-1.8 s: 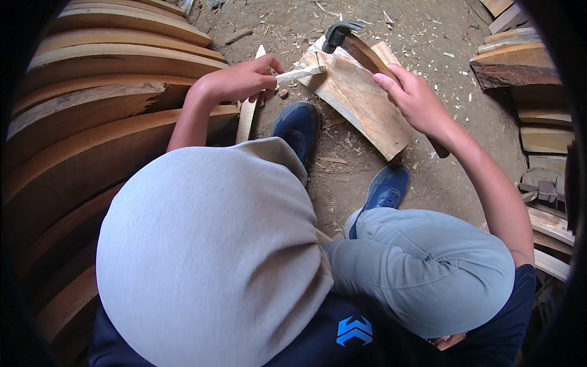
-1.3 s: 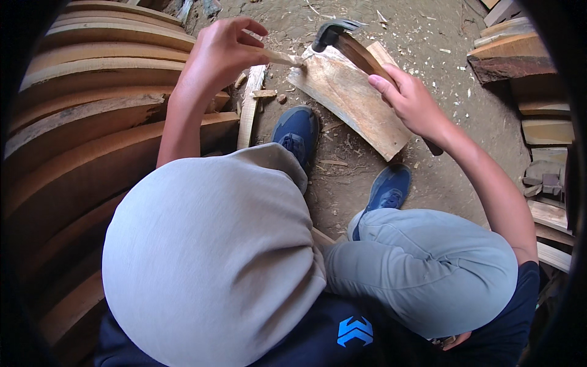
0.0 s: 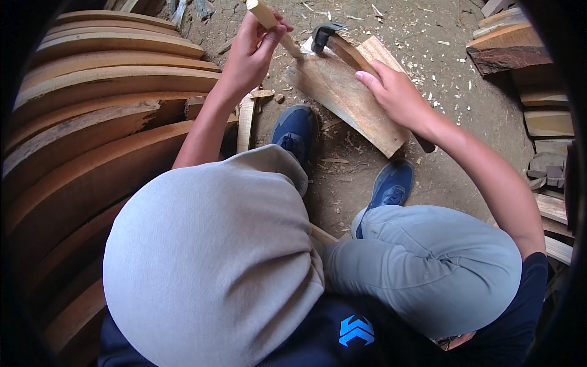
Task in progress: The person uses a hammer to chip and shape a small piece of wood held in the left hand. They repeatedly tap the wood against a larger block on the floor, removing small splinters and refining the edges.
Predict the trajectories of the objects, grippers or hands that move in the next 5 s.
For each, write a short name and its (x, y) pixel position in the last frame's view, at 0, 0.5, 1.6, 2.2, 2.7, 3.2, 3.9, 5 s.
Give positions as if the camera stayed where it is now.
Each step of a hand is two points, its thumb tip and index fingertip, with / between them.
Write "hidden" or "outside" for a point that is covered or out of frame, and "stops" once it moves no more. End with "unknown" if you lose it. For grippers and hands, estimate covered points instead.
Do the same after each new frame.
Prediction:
claw hammer with wooden handle: (363, 66) (353, 65) (346, 63) (346, 58) (346, 55) (351, 50) (359, 61) (350, 66)
small pale wooden stick with nail: (277, 30) (287, 20) (288, 19) (286, 20) (288, 18) (291, 17) (289, 21) (304, 20)
left hand: (281, 27)/(285, 16) (290, 19)/(295, 8) (290, 20)/(299, 5) (286, 25)/(298, 8) (288, 22)/(302, 9) (290, 22)/(303, 7) (284, 14)/(294, 8) (300, 25)/(306, 26)
right hand: (357, 72)/(364, 73) (355, 77)/(361, 72) (352, 78)/(363, 72) (351, 73)/(363, 70) (352, 71)/(364, 66) (356, 70)/(370, 69) (364, 76)/(374, 75) (360, 85)/(371, 79)

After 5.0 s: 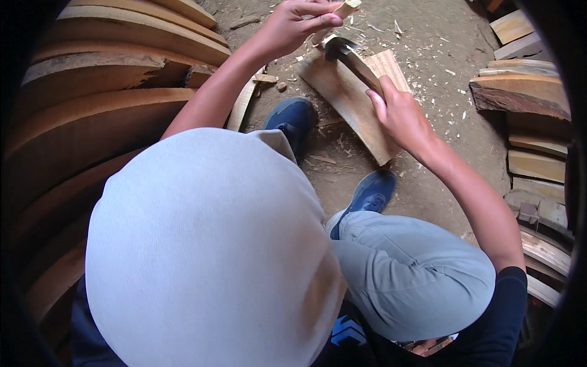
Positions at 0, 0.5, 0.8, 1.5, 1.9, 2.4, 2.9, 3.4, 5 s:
claw hammer with wooden handle: (365, 74) (365, 76) (375, 70) (382, 75) (374, 62) (378, 59) (378, 58) (361, 74) (348, 83)
small pale wooden stick with nail: (334, 19) (332, 21) (330, 20) (308, 17) (313, 19) (306, 19) (306, 21) (274, 43) (267, 46)
left hand: (329, 22)/(333, 25) (329, 22)/(335, 22) (329, 23)/(335, 20) (301, 6)/(307, 3) (314, 12)/(319, 9) outside outside (268, 18)/(271, 17) (260, 26)/(260, 34)
right hand: (370, 94)/(381, 91) (370, 96)/(382, 92) (372, 92)/(381, 89) (381, 88)/(387, 95) (372, 78)/(378, 75) (373, 72)/(381, 72) (372, 77)/(381, 75) (363, 92)/(370, 88) (353, 96)/(361, 89)

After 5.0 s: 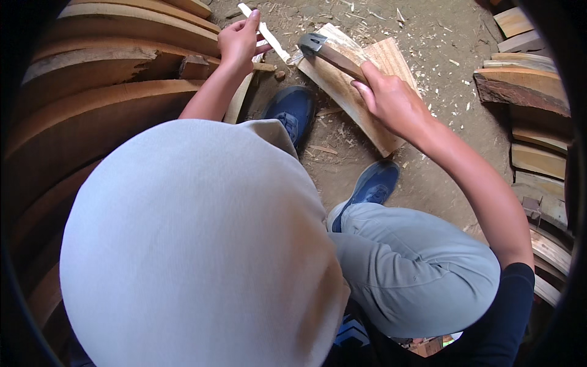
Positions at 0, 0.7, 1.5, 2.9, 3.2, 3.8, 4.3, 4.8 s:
claw hammer with wooden handle: (350, 69) (370, 46) (367, 58) (390, 87) stops
small pale wooden stick with nail: (265, 33) (269, 29) (282, 20) (333, 20) (339, 29) (344, 32) (337, 19) (337, 16)
left hand: (257, 13)/(258, 21) (261, 8)/(260, 18) outside outside outside/(325, 6) outside/(329, 11) outside outside
right hand: (355, 82)/(364, 76) (369, 64)/(377, 59) (367, 78)/(374, 75) (386, 63)/(377, 46) (387, 68)/(380, 58) (398, 75)/(404, 67) (399, 65)/(397, 58) (392, 74)/(394, 71)

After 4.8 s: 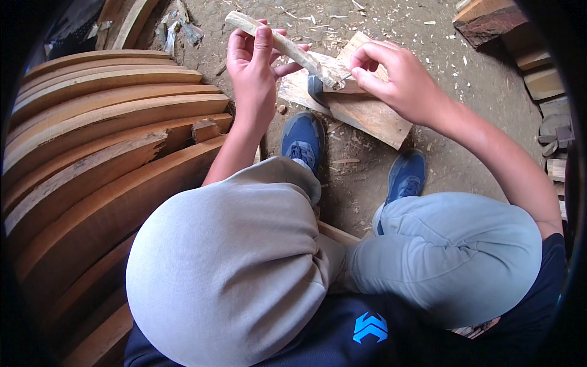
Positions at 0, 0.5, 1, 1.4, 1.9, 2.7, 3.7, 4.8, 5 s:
claw hammer with wooden handle: (356, 86) (356, 86) (356, 86) (356, 86) (356, 86) (356, 86) (355, 87) (326, 71) (325, 74)
small pale wooden stick with nail: (285, 47) (286, 44) (288, 43) (287, 41) (288, 41) (327, 56) (274, 80) (274, 96) (275, 97)
left hand: (261, 28)/(266, 25) (270, 33)/(265, 19) (281, 39)/(274, 16) (283, 45)/(273, 18) (287, 48)/(277, 21) (323, 87)/(333, 48) (276, 86)/(274, 101) (273, 98)/(280, 111) (272, 98)/(280, 110)
right hand: (358, 73)/(361, 68) (355, 72)/(358, 79) (357, 76)/(360, 78) (359, 68)/(358, 65) (359, 65)/(357, 60) (389, 31)/(390, 31) (359, 94)/(363, 72) (344, 80)/(354, 80) (337, 79)/(349, 78)

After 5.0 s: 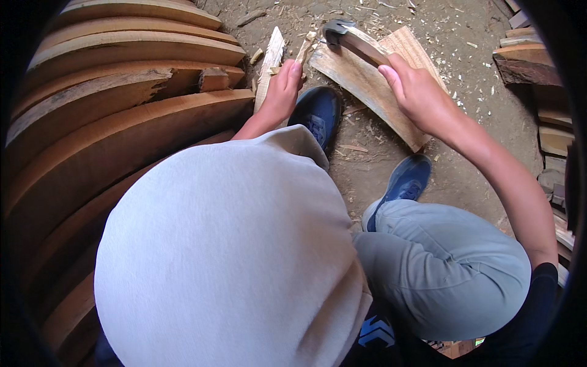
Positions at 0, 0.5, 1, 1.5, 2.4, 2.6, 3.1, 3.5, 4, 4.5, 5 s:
claw hammer with wooden handle: (374, 54) (372, 53) (371, 47) (367, 45) (373, 44) (377, 48) (383, 37) (377, 52) (393, 58) (411, 78) (411, 78)
small pale wooden stick with nail: (299, 62) (300, 62) (300, 63) (300, 62) (300, 57) (298, 57) (294, 58) (293, 56) (282, 38) (331, 39) (354, 61)
left hand: (297, 63)/(300, 77) (298, 66)/(300, 79) (297, 66)/(299, 78) (297, 67)/(299, 79) (297, 54)/(300, 81) (299, 51)/(299, 78) (298, 65)/(290, 59) (293, 67)/(287, 52) (287, 45)/(286, 54) (330, 45)/(335, 56) (350, 57)/(350, 84)
right hand: (382, 63)/(391, 67) (378, 63)/(390, 66) (381, 57)/(393, 58) (378, 67)/(388, 67) (381, 54)/(390, 55) (383, 54)/(390, 57) (391, 48)/(398, 58) (383, 61)/(393, 63) (402, 69)/(410, 64) (390, 45)/(385, 24) (410, 52)/(409, 41)

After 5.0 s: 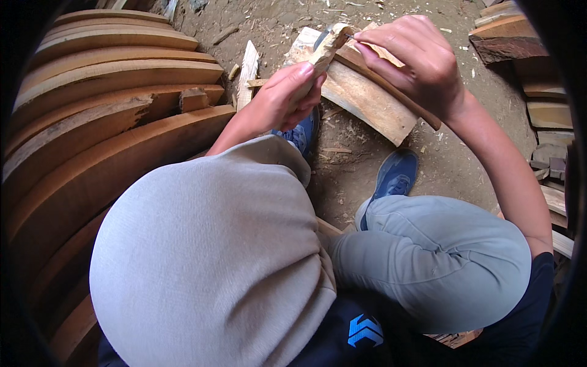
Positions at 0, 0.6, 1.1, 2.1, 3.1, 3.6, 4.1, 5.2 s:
claw hammer with wooden handle: (371, 73) (371, 73) (371, 73) (371, 73) (371, 73) (375, 67) (389, 47) (347, 67)
small pale wooden stick with nail: (316, 66) (315, 73) (316, 82) (314, 88) (317, 91) (286, 102) (263, 114) (259, 96)
left hand: (312, 62)/(318, 89) (313, 64)/(320, 94) (316, 66)/(319, 100) (314, 72)/(312, 107) (320, 96)/(314, 106) (291, 102)/(280, 114) (272, 107)/(259, 124) (273, 88)/(255, 107)
right hand: (368, 47)/(364, 37) (370, 50)/(365, 38) (370, 57)/(359, 42) (366, 52)/(347, 19) (365, 77)/(373, 57) (385, 79)/(389, 64) (397, 61)/(397, 55) (362, 76)/(362, 65)

